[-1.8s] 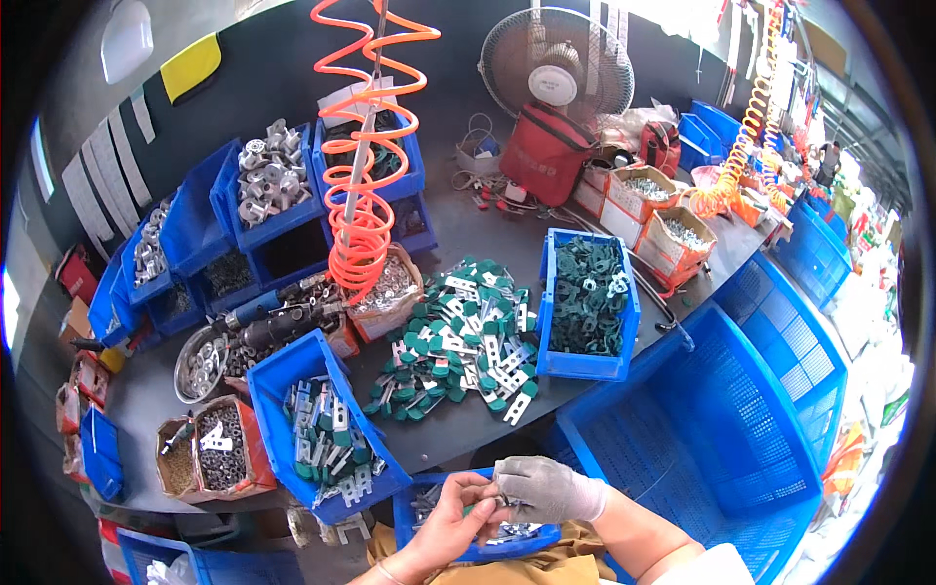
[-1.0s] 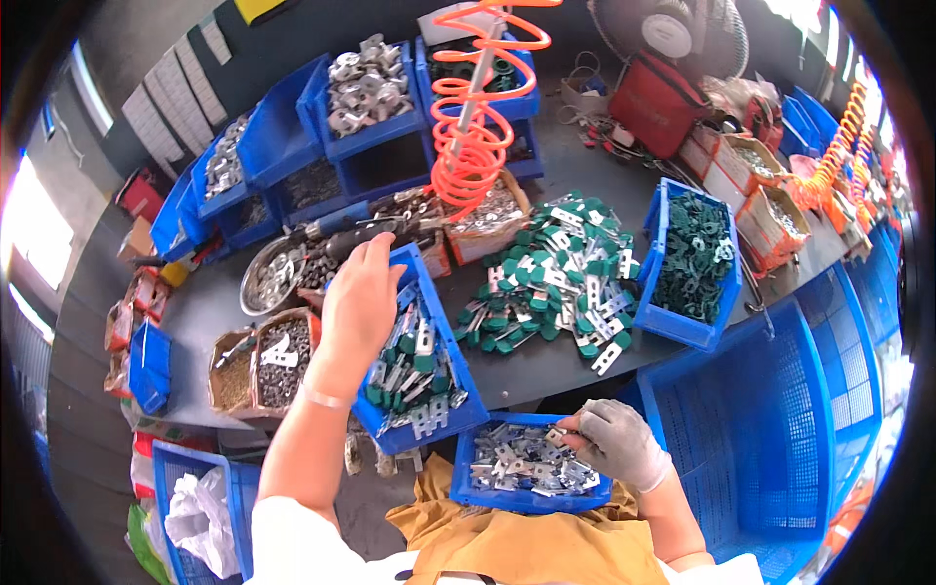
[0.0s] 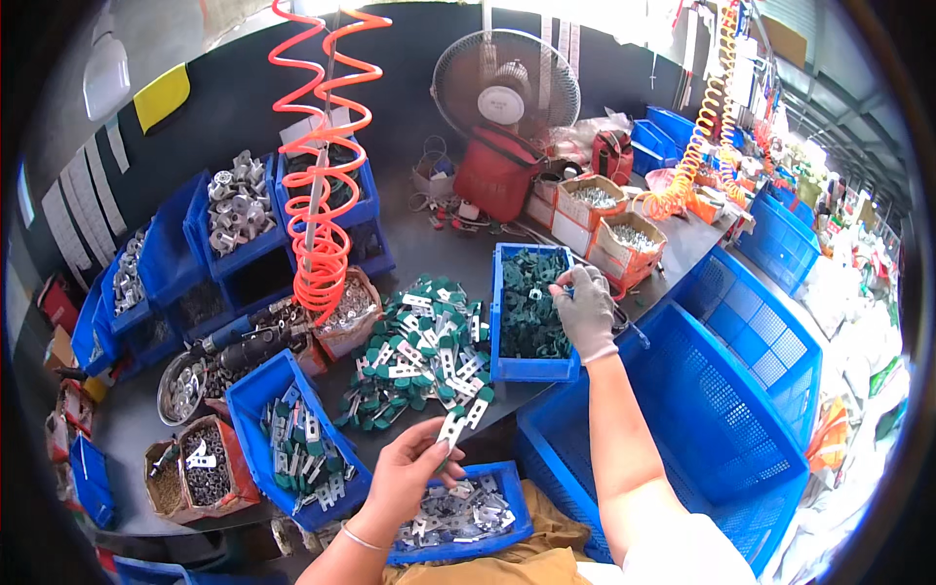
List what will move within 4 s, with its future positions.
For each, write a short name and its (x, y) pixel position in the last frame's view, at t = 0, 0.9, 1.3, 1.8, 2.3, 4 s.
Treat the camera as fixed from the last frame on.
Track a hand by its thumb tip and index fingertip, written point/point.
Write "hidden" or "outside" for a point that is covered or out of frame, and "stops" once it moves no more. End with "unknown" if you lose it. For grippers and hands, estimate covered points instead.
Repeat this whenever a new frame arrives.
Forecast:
red fabric bag: (494, 173) (494, 173) (494, 173) (494, 173) (494, 173) (460, 176)
green-tipped slotted metal strip: (450, 433) (408, 487) (411, 489) (444, 505) (431, 513) hidden
green plastic clip: (563, 291) (405, 490) (409, 492) (440, 510) hidden hidden
left hand: (445, 446)/(448, 423) (391, 489)/(395, 479) (396, 492)/(400, 483) (427, 511)/(431, 503) (433, 510)/(425, 495) (247, 457)/(236, 434)
right hand: (553, 291)/(564, 283) (464, 505)/(462, 498) (450, 498)/(452, 497) (470, 492)/(463, 479) (467, 521)/(452, 493) (490, 147)/(483, 150)

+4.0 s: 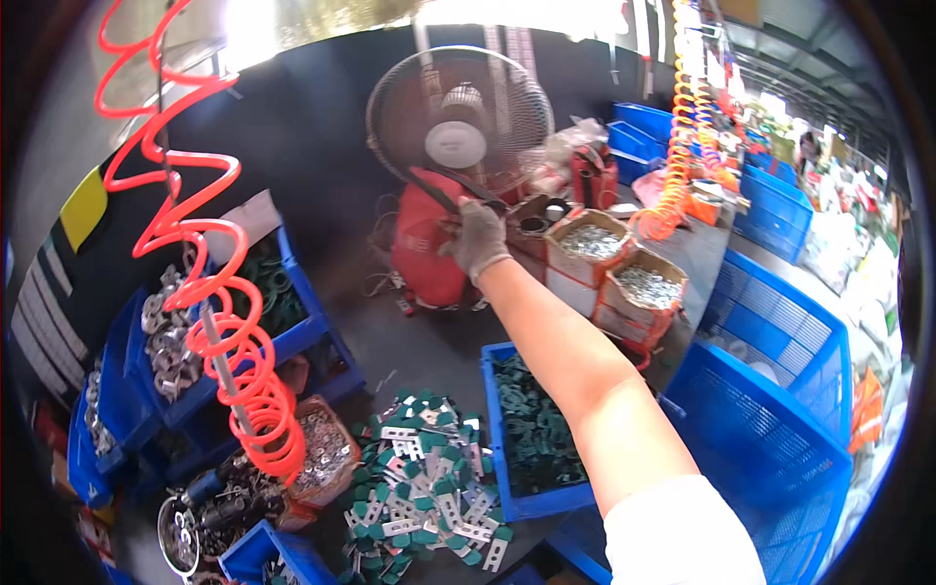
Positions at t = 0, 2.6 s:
red fabric bag: (431, 241) (613, 199)
right hand: (463, 195)/(455, 199) (641, 192)/(638, 204)

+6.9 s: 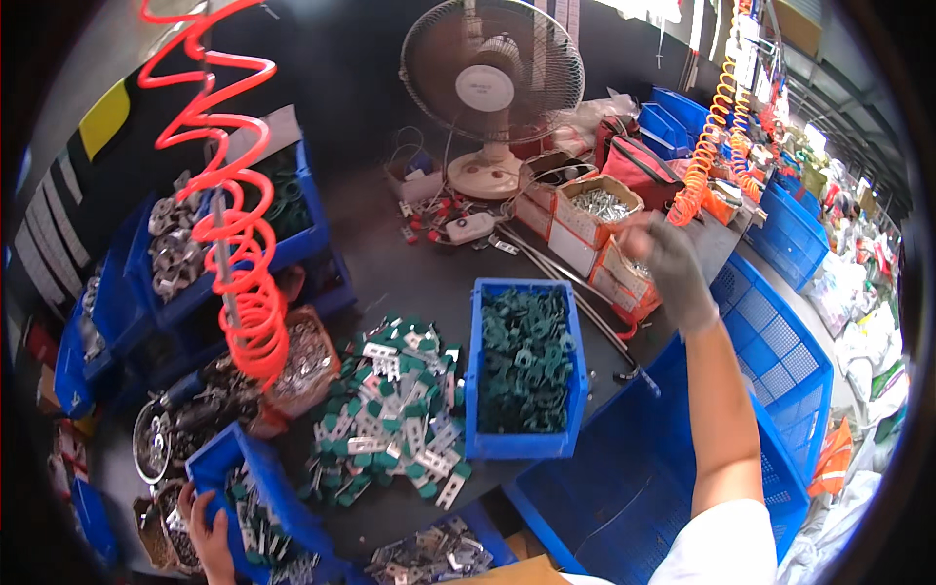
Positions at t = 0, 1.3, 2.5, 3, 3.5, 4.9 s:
green-tipped slotted metal strip: (452, 486) (452, 486) (403, 573) (398, 572) (355, 572) hidden
left hand: (225, 517)/(211, 499) (383, 523)/(378, 495) (395, 568)/(408, 550) (400, 569)/(406, 544) (353, 563)/(356, 546) (268, 549)/(255, 532)
right hand: (630, 240)/(623, 233) (463, 481)/(483, 452) (507, 384)/(512, 365) (517, 372)/(526, 367) (428, 579)/(421, 564) (439, 581)/(429, 570)

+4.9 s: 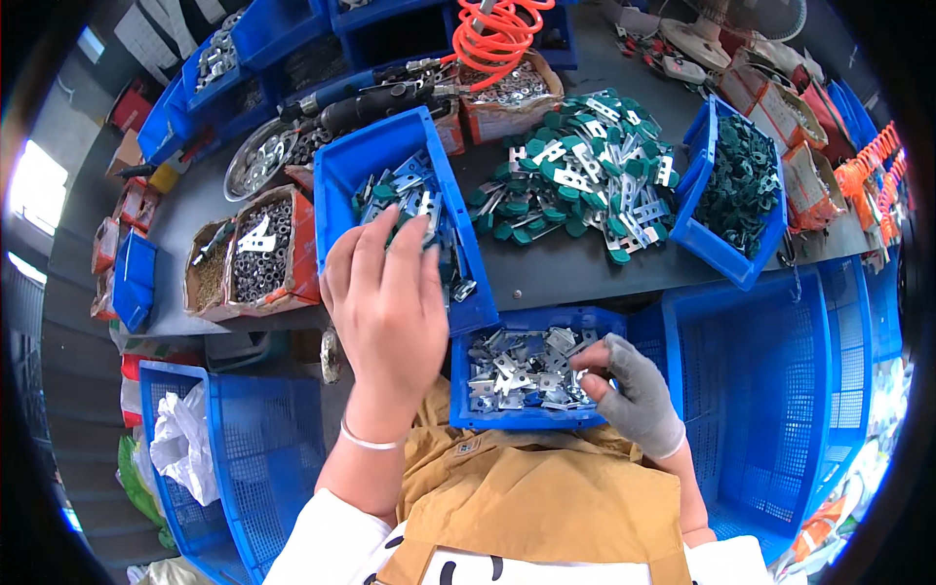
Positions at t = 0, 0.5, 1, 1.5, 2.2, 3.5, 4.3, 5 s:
green-tipped slotted metal strip: hidden hidden (578, 267) (572, 301) (542, 299) (570, 387) hidden hidden
green plastic clip: hidden hidden hidden (743, 219) (536, 298) (562, 387) hidden hidden
left hand: (411, 258)/(417, 219) (566, 240)/(566, 228) (573, 281)/(567, 256) (541, 289)/(570, 281) (517, 287)/(532, 248) (551, 375)/(558, 371) (494, 250)/(499, 214) (543, 243)/(545, 229)
right hand: (583, 383)/(582, 363) (669, 311)/(668, 308) (727, 205)/(735, 198) (732, 204)/(735, 209) (571, 355)/(566, 344) (614, 374)/(600, 371) (591, 369)/(586, 353) (733, 236)/(736, 230)

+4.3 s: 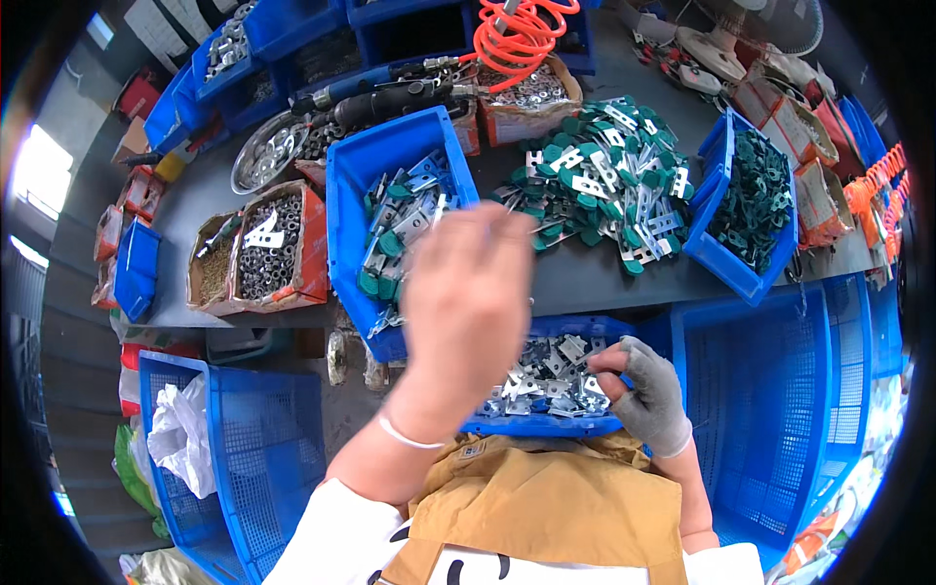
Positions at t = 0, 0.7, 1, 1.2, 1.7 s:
green-tipped slotted metal strip: hidden hidden (563, 235) (602, 256) (605, 305)
green plastic clip: hidden hidden hidden (757, 247) (609, 303)
left hand: (512, 258)/(518, 222) (557, 251)/(559, 236) (550, 276)/(560, 246) (587, 270)/(586, 263) (595, 300)/(599, 292)
right hand: (599, 379)/(596, 363) (743, 251)/(747, 245) (740, 239)/(744, 232) (752, 239)/(756, 233) (629, 314)/(631, 310)

